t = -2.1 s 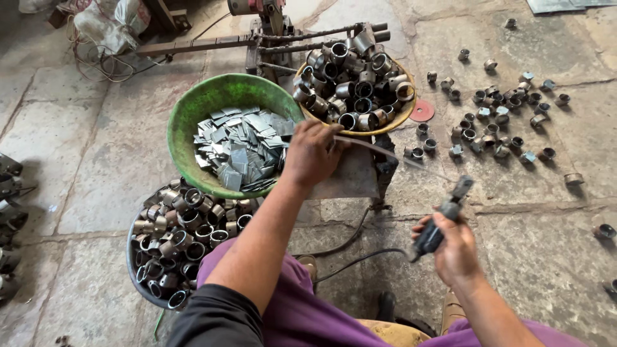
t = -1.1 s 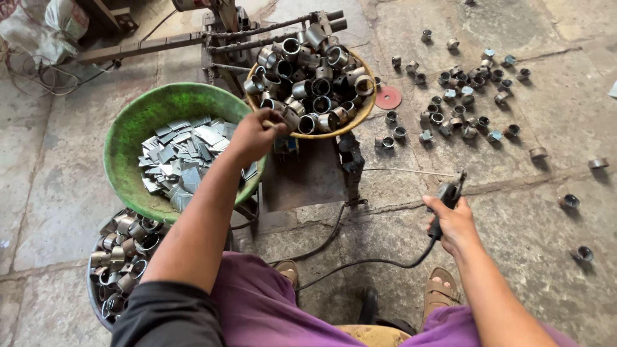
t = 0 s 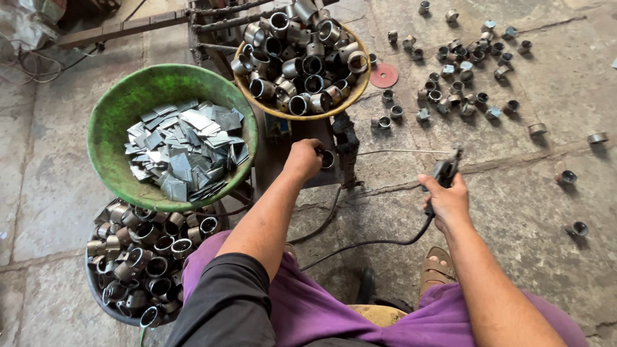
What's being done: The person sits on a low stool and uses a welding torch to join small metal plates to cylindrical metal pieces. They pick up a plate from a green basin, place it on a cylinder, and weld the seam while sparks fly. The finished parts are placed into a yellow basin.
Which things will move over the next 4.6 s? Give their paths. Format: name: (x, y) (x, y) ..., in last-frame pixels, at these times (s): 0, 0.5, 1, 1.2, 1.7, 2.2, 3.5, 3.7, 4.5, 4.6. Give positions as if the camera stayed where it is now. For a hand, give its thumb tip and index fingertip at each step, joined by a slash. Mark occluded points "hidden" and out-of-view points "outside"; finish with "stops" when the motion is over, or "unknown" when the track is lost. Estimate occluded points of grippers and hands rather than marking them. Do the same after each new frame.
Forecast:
welding electrode holder with rod: (443, 175) (448, 171) (452, 194) (448, 182) (440, 182) (454, 172) (472, 212) (465, 219) (453, 232) (450, 233)
small square metal plate: hidden hidden hidden hidden hidden (288, 131) (327, 164) stops
left hand: (321, 155)/(322, 147) (304, 142)/(298, 139) (235, 142)/(235, 130) (228, 137)/(230, 127) (231, 138)/(227, 128) (289, 140)/(281, 129) (326, 178)/(318, 156) stops
right hand: (421, 177)/(436, 175) (423, 181)/(441, 172) (440, 178)/(445, 187) (427, 186)/(440, 179) (418, 186)/(431, 183) (427, 178)/(447, 175) (438, 225)/(470, 208) (433, 234)/(464, 212) (422, 248)/(451, 219) (420, 248)/(448, 219)

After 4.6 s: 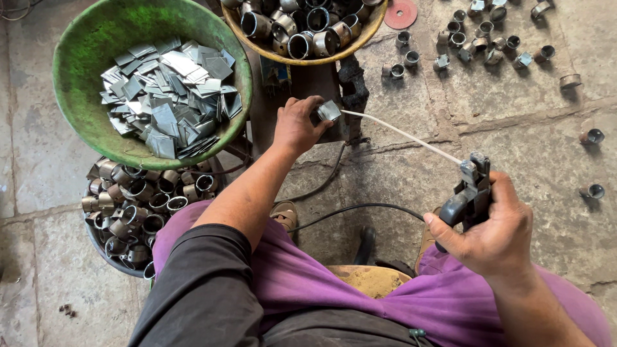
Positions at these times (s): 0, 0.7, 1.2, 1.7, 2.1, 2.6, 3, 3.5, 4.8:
welding electrode holder with rod: (467, 200) (448, 202) (446, 203) (447, 201) (463, 197) (440, 201) (423, 203) (417, 200) (453, 199)
left hand: (330, 125)/(320, 100) (325, 130)/(324, 118) (324, 129)/(325, 117) (319, 135)/(322, 111) (315, 118)/(321, 100) (307, 109)/(311, 86) (294, 88)/(295, 67) (294, 86)/(294, 65) (302, 87)/(301, 43)
right hand: (429, 214)/(467, 183) (414, 221)/(447, 183) (414, 219)/(446, 183) (412, 220)/(447, 184) (422, 210)/(464, 182) (404, 218)/(438, 185) (392, 221)/(424, 184) (386, 219)/(418, 185) (412, 209)/(451, 177)

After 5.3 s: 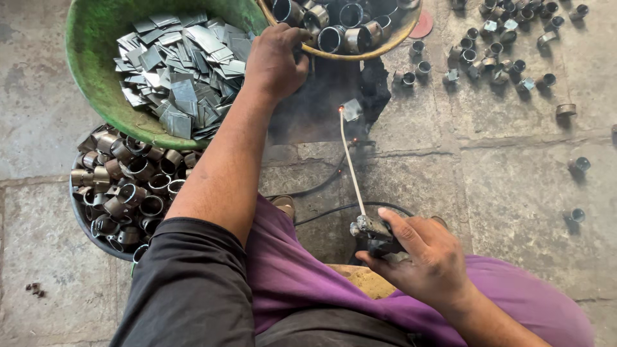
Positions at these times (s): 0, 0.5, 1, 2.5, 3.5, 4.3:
welding electrode holder with rod: (380, 235) (378, 233) (377, 234) (530, 164) (551, 164) (540, 158)
short metal cylinder: (352, 114) (352, 114) (352, 114) (352, 114) (385, 135) (569, 126)
small square metal plate: (351, 110) (351, 110) (351, 110) (354, 110) (390, 133) (569, 121)
left hand: (303, 57)/(307, 37) (298, 55)/(306, 37) (300, 54)/(307, 38) (340, 126)/(362, 88) (391, 149)/(415, 119) (358, 57)/(339, 52)
right hand: (362, 256)/(381, 209) (360, 249)/(376, 206) (361, 253)/(381, 208) (525, 144)/(548, 139) (556, 142)/(572, 144) (539, 138)/(555, 142)

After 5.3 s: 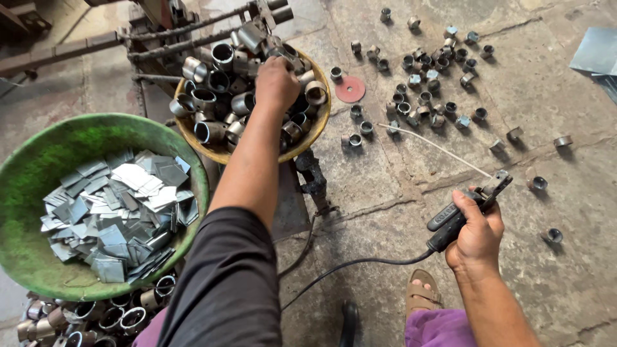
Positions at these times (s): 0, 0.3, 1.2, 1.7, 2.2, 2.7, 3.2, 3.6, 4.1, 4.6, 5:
welding electrode holder with rod: (467, 210) (459, 211) (450, 199) (445, 197) (440, 200) (445, 202) (438, 213) (433, 214) (433, 217) (438, 222) (426, 254)
short metal cylinder: (281, 60) (289, 127) (287, 199) stops
small square metal plate: hidden hidden hidden hidden hidden (190, 190) (289, 184) (291, 185) stops
left hand: (293, 69)/(289, 63) (292, 141)/(284, 122) (261, 183)/(260, 172) (195, 185)/(171, 178) (182, 183)/(172, 176) (201, 197)/(182, 176) (293, 194)/(284, 172) (295, 196)/(286, 172) (297, 198)/(285, 167) (296, 196)/(286, 175) (294, 200)/(287, 189)
right hand: (461, 195)/(473, 189) (450, 194)/(463, 188) (432, 185)/(451, 181) (426, 186)/(445, 177) (421, 189)/(440, 181) (424, 190)/(443, 181) (419, 207)/(436, 190) (415, 210)/(431, 191) (415, 213)/(430, 193) (411, 225)/(433, 203) (395, 262)/(420, 235)

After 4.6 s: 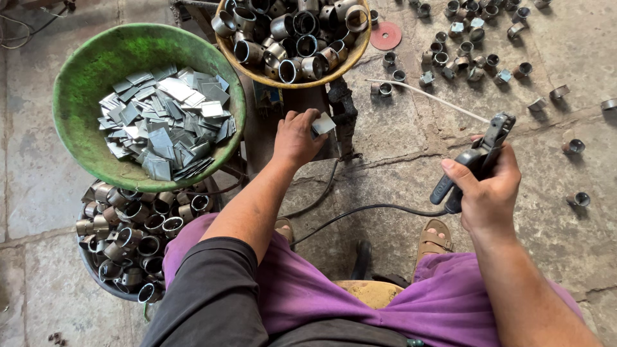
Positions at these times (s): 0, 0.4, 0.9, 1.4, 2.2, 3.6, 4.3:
welding electrode holder with rod: (475, 162) (460, 188) (443, 204) (445, 201) (432, 208) (424, 207) (423, 208)
left hand: (324, 138)/(317, 115) (323, 142)/(317, 129) (319, 140)/(317, 131) (320, 141)/(315, 132) (318, 141)/(314, 131) (315, 145)/(315, 133) (315, 146)/(313, 133)
right hand: (447, 163)/(473, 144) (428, 193)/(457, 171) (412, 214)/(436, 188) (413, 213)/(439, 186) (402, 221)/(427, 195) (394, 221)/(420, 192) (393, 221)/(417, 192)

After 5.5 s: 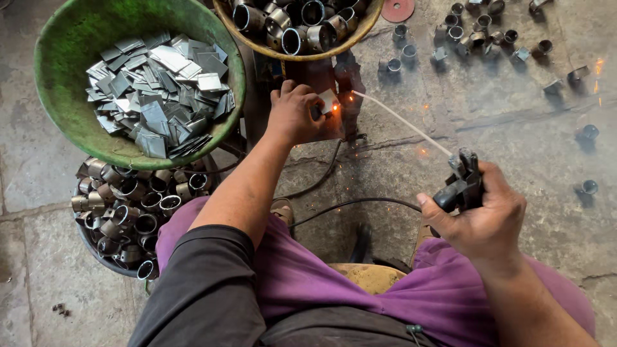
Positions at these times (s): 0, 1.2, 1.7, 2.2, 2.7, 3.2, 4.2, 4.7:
welding electrode holder with rod: (459, 186) (485, 190) (459, 195) (459, 194) (457, 193) (484, 186) (539, 190) (571, 192)
short metal cylinder: (322, 108) (327, 117) (325, 117) (328, 115) (328, 115) (328, 115) (336, 117) (443, 65)
small square metal plate: (328, 101) (330, 115) (325, 113) (327, 111) (327, 111) (327, 111) (338, 115) (429, 67)
left hand: (323, 120)/(318, 110) (318, 131)/(330, 103) (323, 123)/(323, 85) (290, 64)/(284, 55) (296, 68)/(293, 59) (302, 76)/(298, 64) (339, 121)/(331, 93) (393, 110)/(396, 54)
right hand: (422, 195)/(458, 170) (447, 195)/(481, 179) (426, 203)/(454, 184) (427, 204)/(455, 183) (423, 202)/(453, 188) (449, 192)/(479, 174) (509, 184)/(535, 177) (585, 170)/(604, 160)

